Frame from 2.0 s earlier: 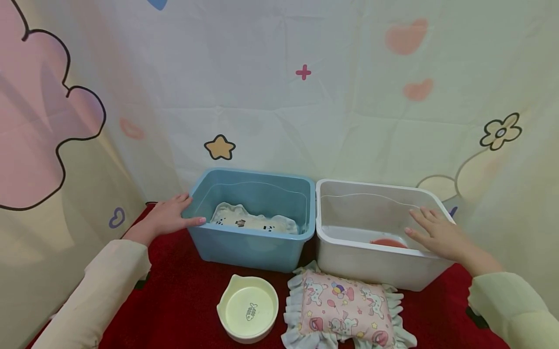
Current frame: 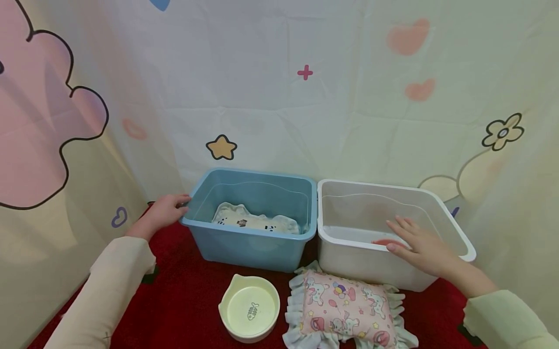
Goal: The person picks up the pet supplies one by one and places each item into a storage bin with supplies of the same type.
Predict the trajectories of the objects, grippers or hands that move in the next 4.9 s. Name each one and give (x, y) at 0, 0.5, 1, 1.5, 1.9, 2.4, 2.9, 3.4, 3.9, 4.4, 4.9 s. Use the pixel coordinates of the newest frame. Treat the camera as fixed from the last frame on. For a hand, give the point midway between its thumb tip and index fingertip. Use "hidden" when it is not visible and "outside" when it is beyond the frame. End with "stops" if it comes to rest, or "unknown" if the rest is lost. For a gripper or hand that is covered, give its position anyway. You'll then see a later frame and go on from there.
right hand: (382, 232) (374, 235) (366, 240) (361, 247) (358, 252) (353, 261) (350, 269) (349, 273) (348, 279) (347, 281) (347, 285)

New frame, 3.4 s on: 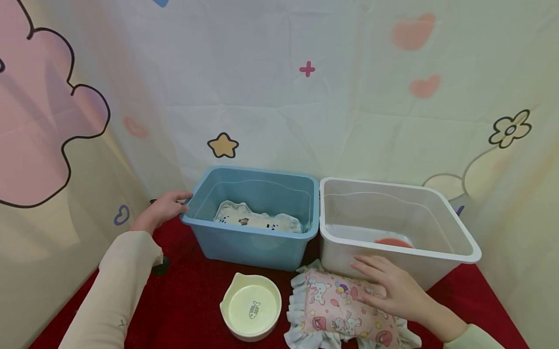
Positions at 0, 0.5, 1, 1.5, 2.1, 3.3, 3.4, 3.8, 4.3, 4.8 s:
right hand: (351, 273) (350, 278) (350, 281) (350, 284) (352, 288) (351, 289) stops

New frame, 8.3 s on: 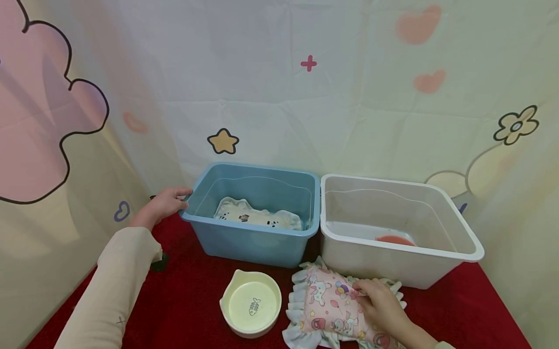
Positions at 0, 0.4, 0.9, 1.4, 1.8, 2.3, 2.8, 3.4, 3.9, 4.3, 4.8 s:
right hand: (351, 287) (352, 286) (354, 286) (358, 286) (357, 286) (357, 285) (355, 285) (350, 282) (349, 280) (346, 277) (344, 275)

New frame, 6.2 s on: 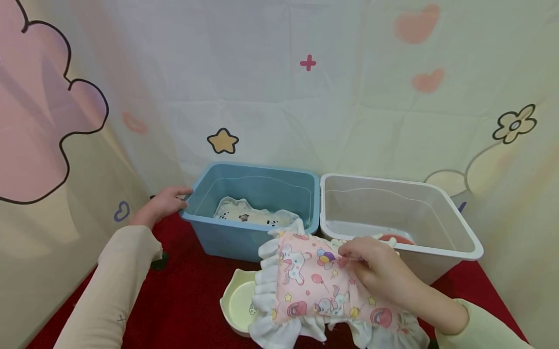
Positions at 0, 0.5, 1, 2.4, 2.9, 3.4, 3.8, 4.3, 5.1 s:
pink ruffled pet pillow: (332, 282) (329, 273) (324, 265) (314, 242) (306, 237) (299, 233) (294, 229) (291, 223) (284, 213)
right hand: (340, 254) (338, 247) (335, 237) (325, 217) (318, 212) (310, 209) (305, 205) (303, 199) (297, 192)

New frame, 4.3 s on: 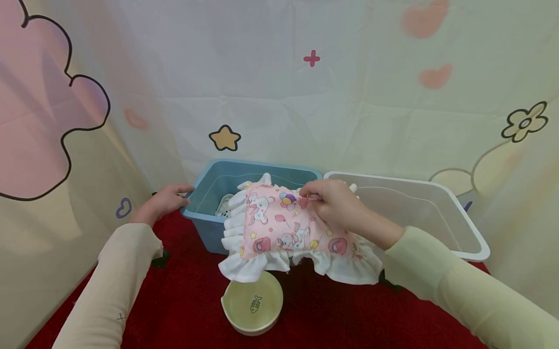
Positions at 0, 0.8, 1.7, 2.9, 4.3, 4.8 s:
pink ruffled pet pillow: (293, 222) (286, 212) (279, 207) (272, 197) (264, 187) (264, 186)
right hand: (306, 198) (300, 190) (292, 186) (286, 179) (280, 170) (281, 170)

